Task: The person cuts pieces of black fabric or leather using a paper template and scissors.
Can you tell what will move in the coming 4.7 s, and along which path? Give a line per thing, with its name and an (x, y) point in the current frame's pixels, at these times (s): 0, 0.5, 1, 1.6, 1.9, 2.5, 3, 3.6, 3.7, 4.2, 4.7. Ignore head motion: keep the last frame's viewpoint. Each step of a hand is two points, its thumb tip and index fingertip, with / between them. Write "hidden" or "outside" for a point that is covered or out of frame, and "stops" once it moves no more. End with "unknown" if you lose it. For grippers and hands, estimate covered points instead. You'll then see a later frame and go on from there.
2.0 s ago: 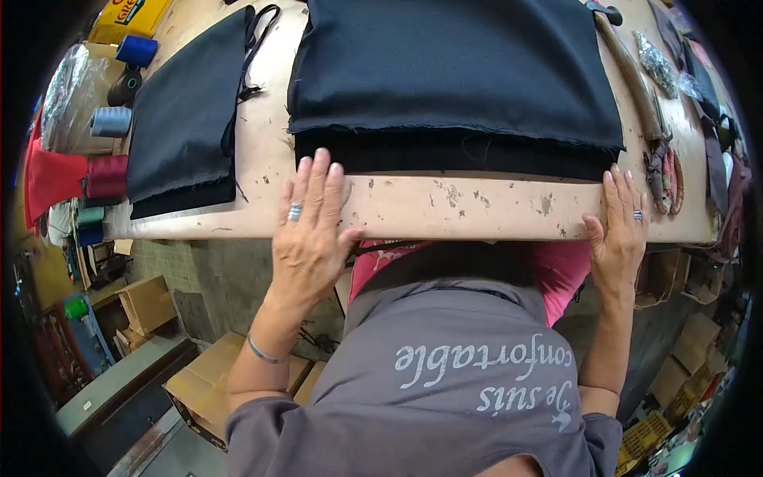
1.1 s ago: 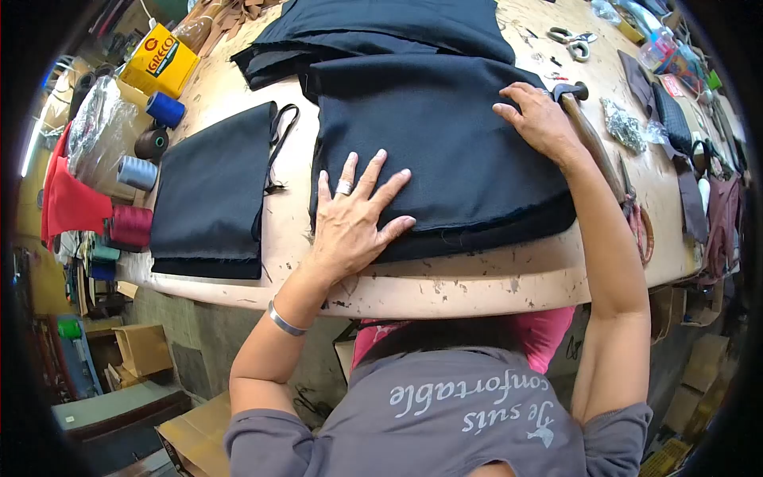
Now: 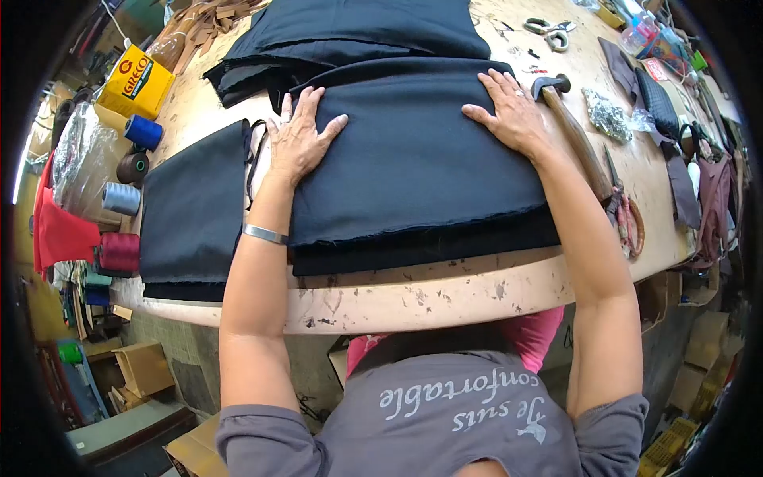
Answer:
folded black satin fabric: (420, 161) (422, 168) (398, 171) (369, 186) (258, 140) (187, 225) (187, 229) (193, 230) (192, 230) (186, 236) (185, 241)
left hand: (344, 122)/(320, 90) (372, 282)/(379, 255) (327, 285)/(345, 262) (290, 235)/(255, 201) (149, 101)/(145, 73) (147, 281)/(135, 269) (149, 276)/(136, 270) (150, 276)/(139, 274) (149, 276)/(139, 273) (149, 277)/(138, 275) (148, 277)/(132, 275)
right hand: (466, 108)/(484, 73) (493, 265)/(489, 236) (547, 234)/(525, 212) (541, 264)/(510, 250) (419, 180)/(334, 153) (222, 297)/(204, 285) (223, 307)/(214, 295) (218, 141)/(221, 123) (213, 142)/(216, 125) (214, 163)/(206, 155) (224, 156)/(211, 146)

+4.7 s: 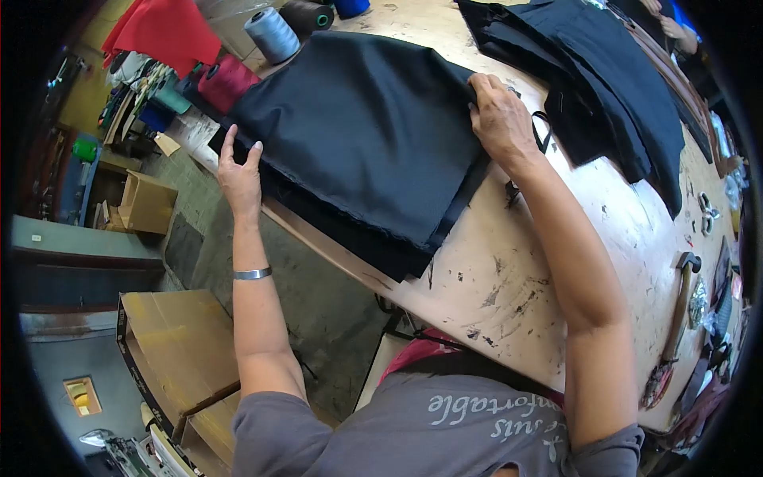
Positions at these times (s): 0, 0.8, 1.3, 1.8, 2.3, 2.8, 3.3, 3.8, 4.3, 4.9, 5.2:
folded black satin fabric: (358, 143) (378, 133) (398, 122) stops
black fabric with white octagon patch: (602, 78) (602, 78) (606, 73) (652, 144) (644, 213) (612, 209) (671, 98) (601, 328) (600, 368) (558, 290) (554, 294)
left hand: (259, 142)/(236, 125) (293, 127)/(277, 103) (377, 161)/(382, 129) (633, 211)/(666, 180) (584, 170)/(584, 140) (586, 103)/(564, 91) unknown
right hand: (476, 103)/(471, 81) (446, 130)/(455, 92) (637, 131)/(637, 119) unknown

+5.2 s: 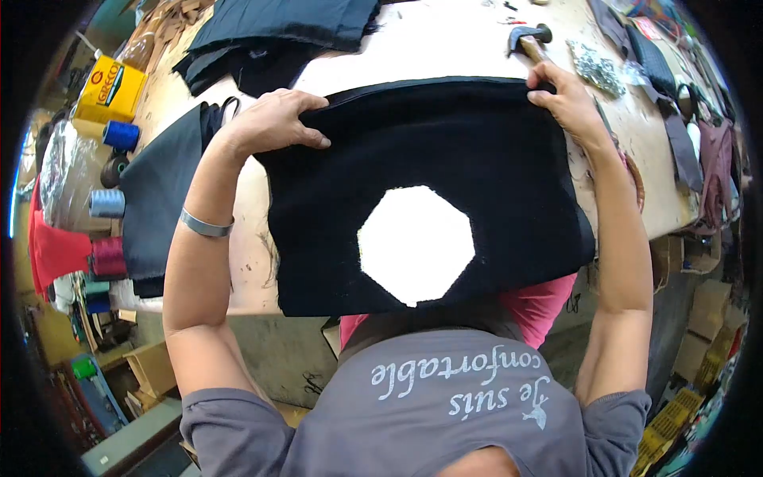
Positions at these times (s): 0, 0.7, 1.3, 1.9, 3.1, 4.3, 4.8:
black fabric with white octagon patch: (423, 191) (396, 188) (399, 198) (401, 191) (397, 193) stops
left hand: (324, 142)/(316, 103) (260, 144)/(255, 129) (270, 146)/(273, 132) (269, 149)/(264, 145) (263, 156)/(250, 156) (265, 163)/(251, 158) (262, 155)/(246, 156)
right hand: (532, 96)/(532, 84) (526, 100)/(527, 86) (544, 115)/(549, 106) (548, 107)/(554, 98) (552, 118)/(558, 110) stops

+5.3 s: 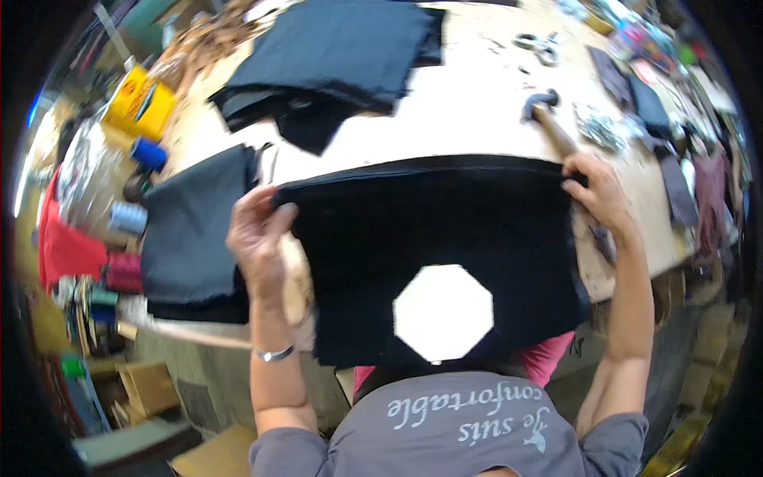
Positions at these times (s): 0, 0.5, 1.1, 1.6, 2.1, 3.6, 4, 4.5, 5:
black fabric with white octagon patch: (439, 256) (457, 252) (464, 253) (466, 254) (492, 258) (514, 250) (512, 265) (512, 259) (496, 243)
left hand: (286, 208)/(268, 186) (288, 203)/(281, 182) (287, 209)/(282, 190) (286, 209)/(282, 192) (511, 173)/(512, 140) (547, 173)/(553, 165) (534, 219)/(551, 219) (540, 204)/(555, 196) (549, 169)/(541, 166)
right hand: (571, 188)/(573, 174) (549, 170)/(553, 161) (554, 178)/(558, 174) (556, 169)/(561, 166) (550, 175)/(562, 159) (554, 185)/(553, 179) (563, 211)/(570, 198) (559, 213)/(560, 197) (555, 191)/(547, 182)

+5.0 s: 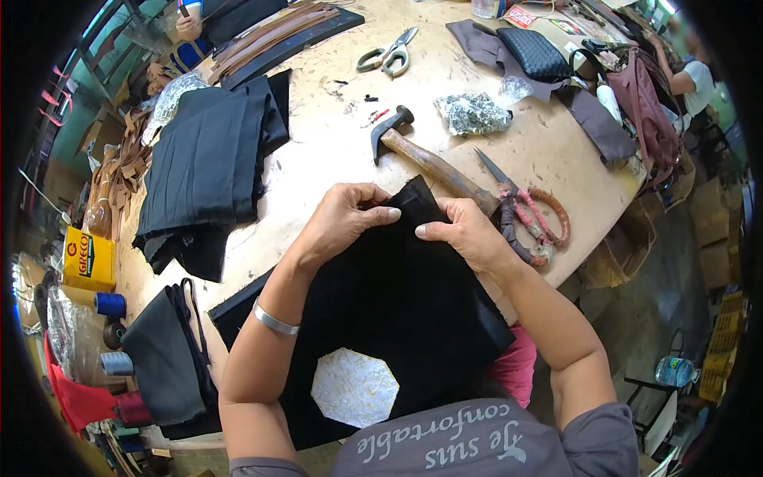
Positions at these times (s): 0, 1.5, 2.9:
right hand: (419, 232)/(410, 224) (426, 222)/(426, 214) (424, 230)/(422, 224)

